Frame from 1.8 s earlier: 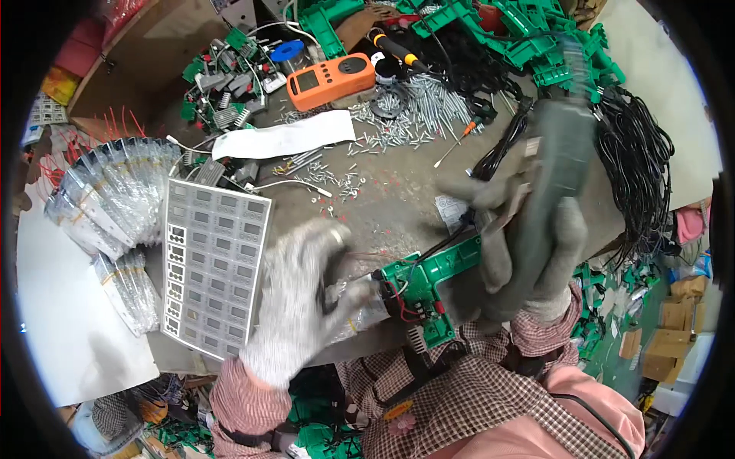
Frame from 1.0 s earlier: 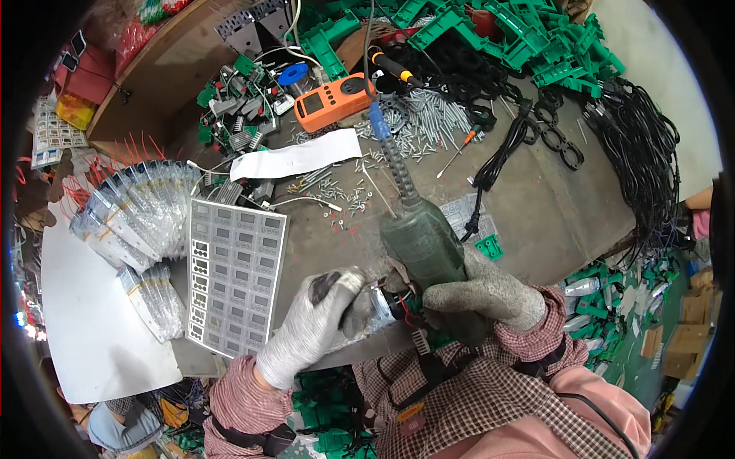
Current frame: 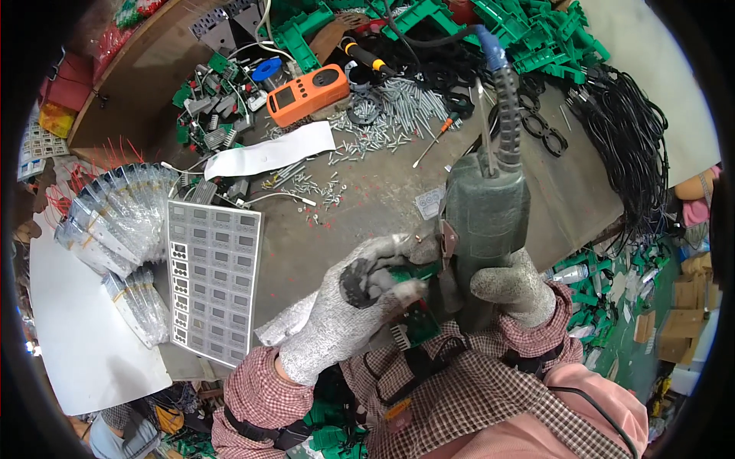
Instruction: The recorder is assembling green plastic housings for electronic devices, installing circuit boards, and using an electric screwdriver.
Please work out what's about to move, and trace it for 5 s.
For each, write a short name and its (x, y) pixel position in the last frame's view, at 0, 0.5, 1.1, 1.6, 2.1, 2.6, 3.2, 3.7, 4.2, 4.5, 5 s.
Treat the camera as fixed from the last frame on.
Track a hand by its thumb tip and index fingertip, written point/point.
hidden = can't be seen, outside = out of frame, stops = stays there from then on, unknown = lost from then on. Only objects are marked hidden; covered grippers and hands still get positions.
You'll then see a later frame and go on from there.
dark green electric screwdriver: (485, 229) (587, 218) (586, 223) (589, 231) (580, 258) (558, 254) (545, 213) (478, 103) (441, 100) (465, 111) (484, 118)
green corded device with wrapped metal plate: (413, 293) (403, 285) (403, 286) (404, 284) (403, 286) (405, 287) (402, 282) (390, 272) (402, 282) stops
left hand: (413, 283)/(404, 241) (381, 318)/(390, 303) (383, 329)/(387, 312) (388, 324)/(386, 311) (385, 321)/(387, 303) (388, 322)/(385, 305) (392, 335)/(400, 307) (473, 321)/(480, 288) (360, 258)/(353, 242) (361, 201)/(351, 178) (361, 215)/(358, 205)
right hand: (468, 287)/(432, 225) (553, 222)/(561, 154) (529, 242)/(551, 171) (542, 259)/(549, 180) (591, 334)/(586, 225) (582, 310)/(528, 186) (593, 241)/(500, 147) (474, 82)/(460, 52) (408, 100)/(418, 79) (465, 101)/(445, 74) (504, 106)/(460, 74)

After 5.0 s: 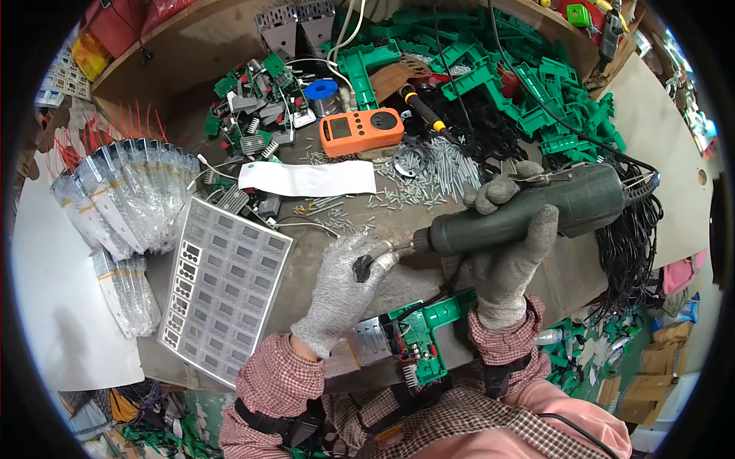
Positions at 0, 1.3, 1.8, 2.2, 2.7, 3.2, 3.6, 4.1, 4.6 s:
dark green electric screwdriver: (534, 212) (534, 218) (566, 310) (543, 324) (560, 335) (556, 339) (544, 338) (505, 396) (557, 229)
green corded device with wrapped metal plate: (416, 327) (416, 327) (416, 326) (420, 336) (419, 332) (418, 326) (418, 327) (420, 325) (428, 311)
left hand: (390, 262)/(386, 251) (394, 273)/(393, 254) (408, 365)/(423, 297) (400, 386)/(445, 308) (391, 378)/(432, 284) (393, 376)/(426, 277) (396, 378)/(428, 278) (401, 370)/(430, 283) (373, 367)/(374, 327)
right hand: (557, 212)/(520, 165) (567, 213)/(525, 168) (614, 350)/(602, 262) (567, 367)/(539, 292) (545, 367)/(530, 276) (533, 357)/(524, 272) (524, 362)/(513, 279) (498, 375)/(452, 318) (556, 255)/(573, 221)

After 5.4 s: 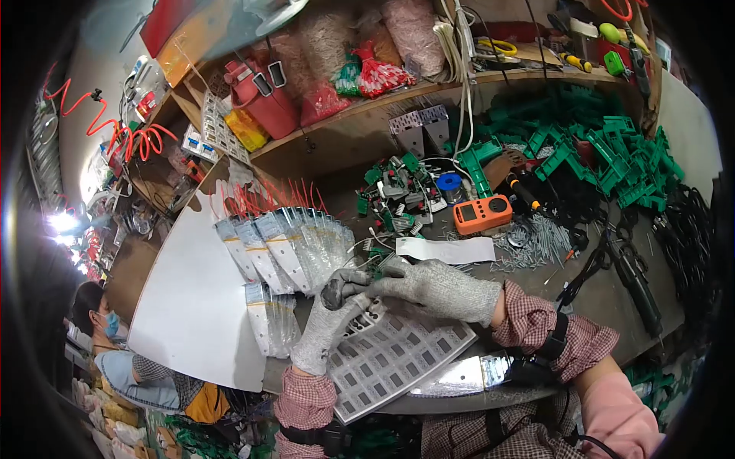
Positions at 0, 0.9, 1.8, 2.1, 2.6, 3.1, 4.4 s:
green corded device with wrapped metal plate: (511, 367) (511, 367) (526, 368) (526, 367) (524, 363) (525, 359) (517, 352)
sheet of grey labels: (393, 353) (347, 322) (361, 336) stops
small grey label sticker: hidden (516, 320) (527, 362) stops
left hand: (367, 297)/(363, 281) (408, 337)/(397, 299) (484, 405)/(486, 357) (481, 406)/(484, 357) (489, 398)/(519, 373) (484, 398)/(513, 372) (494, 395)/(493, 349)
right hand: (396, 301)/(367, 285) (523, 310)/(530, 295) (537, 358)/(540, 349) (537, 358)/(539, 349) (530, 382)/(533, 351) (541, 378)/(533, 354) (545, 364)/(530, 352)

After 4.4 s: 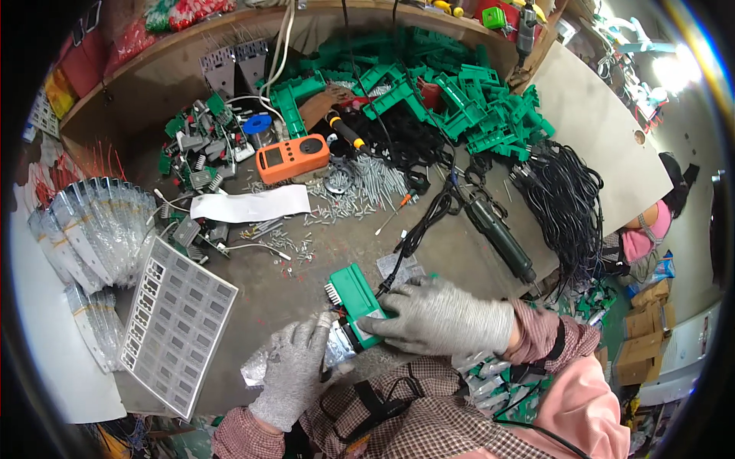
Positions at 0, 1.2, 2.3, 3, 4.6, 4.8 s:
green corded device with wrapped metal plate: (362, 312) (360, 306) (364, 308) (357, 313) (352, 324) (357, 325)
small orange and green screwdriver: (400, 207) (406, 245) (400, 309) (387, 315) (371, 309) (369, 298)
left hand: (348, 367)/(328, 317) (366, 381)/(346, 300) (372, 375)/(351, 300) (368, 381)/(341, 286) (349, 352)/(342, 279) (364, 351)/(349, 275)
right hand: (398, 328)/(374, 316) (418, 251)/(406, 237) (417, 314)/(402, 302) (413, 329)/(401, 316) (395, 312)/(384, 298) (391, 311)/(372, 305)

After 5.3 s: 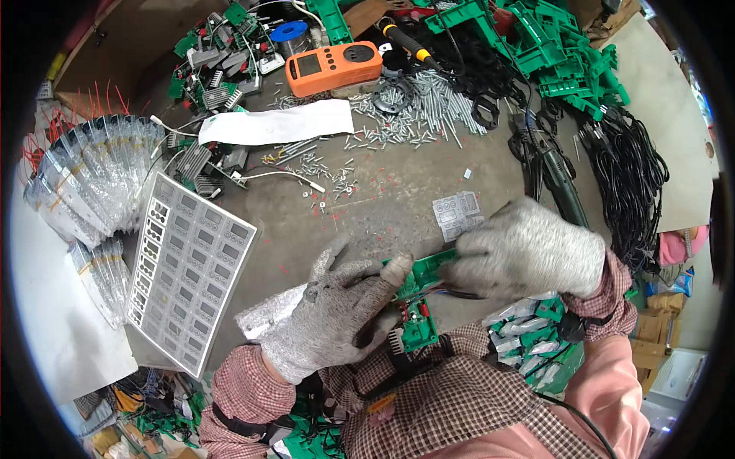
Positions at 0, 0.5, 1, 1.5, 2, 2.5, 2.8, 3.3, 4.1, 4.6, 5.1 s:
green corded device with wrapped metal plate: (413, 293) (413, 292) (419, 292) (419, 281) (394, 275) (369, 275) (376, 265) (388, 259) (394, 280) (379, 265) (375, 272)
small orange and green screwdriver: (446, 252) (431, 292) (441, 256) (456, 136) stops
green plastic housing cover: (469, 14) (469, 14) (469, 14) (469, 14) (469, 14) (469, 14) outside (564, 110) (425, 257) (401, 262) (402, 265)
left hand: (390, 322)/(404, 252) (366, 327)/(401, 256) (373, 325)/(418, 273) (397, 311)/(408, 250) (453, 314)/(464, 261) (438, 285)/(440, 248) (441, 295)/(441, 238) (454, 290)/(450, 238) (461, 340)/(472, 318) (387, 334)/(412, 304) (415, 179)/(398, 142)
right hand: (471, 283)/(462, 272) (462, 308)/(448, 293) (463, 268)/(454, 262) (505, 297)/(494, 275) (497, 257)/(476, 234) (500, 50)/(490, 35) (485, 3)/outside (576, 154)/(592, 118) (432, 253)/(426, 197) (423, 293)/(413, 216) (427, 151)/(424, 138)

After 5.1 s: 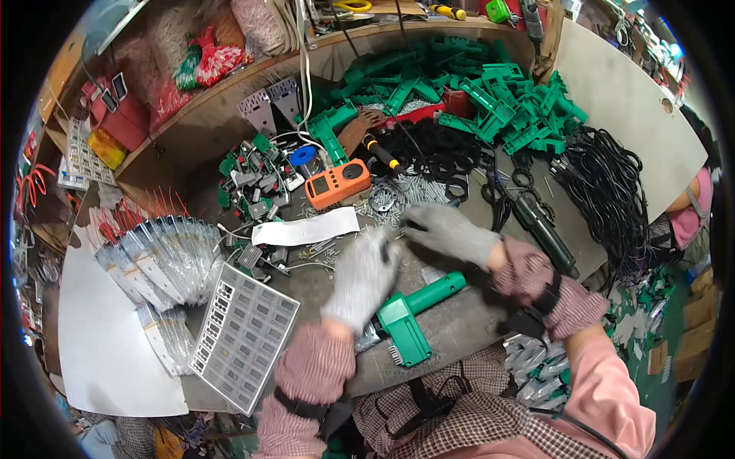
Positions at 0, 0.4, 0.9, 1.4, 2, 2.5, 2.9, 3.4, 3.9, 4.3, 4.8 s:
green corded device with wrapped metal plate: (379, 325) (379, 325) (386, 330) (374, 322) (371, 322) (392, 351) (372, 317) (383, 314) (468, 289) stops
green plastic housing cover: (400, 319) (400, 319) (402, 327) (395, 319) (391, 319) (409, 348) (390, 321) (397, 323) (402, 326) stops
left hand: (403, 256)/(387, 231) (363, 221)/(357, 212) (383, 325)/(398, 301) (393, 384)/(412, 372) (372, 250)/(369, 243) (443, 295)/(446, 281) (348, 256)/(350, 244) (383, 301)/(387, 297) (411, 284)/(414, 263) (465, 177)/(470, 169) (453, 183)/(462, 167)
right hand: (410, 233)/(407, 223) (380, 213)/(379, 201) (429, 289)/(421, 284) (440, 366)/(428, 355) (417, 257)/(419, 242) (458, 304)/(454, 289) (440, 306)/(431, 280) (443, 310)/(434, 282) (510, 191)/(513, 180) (493, 180)/(494, 168) (485, 184)/(486, 174)

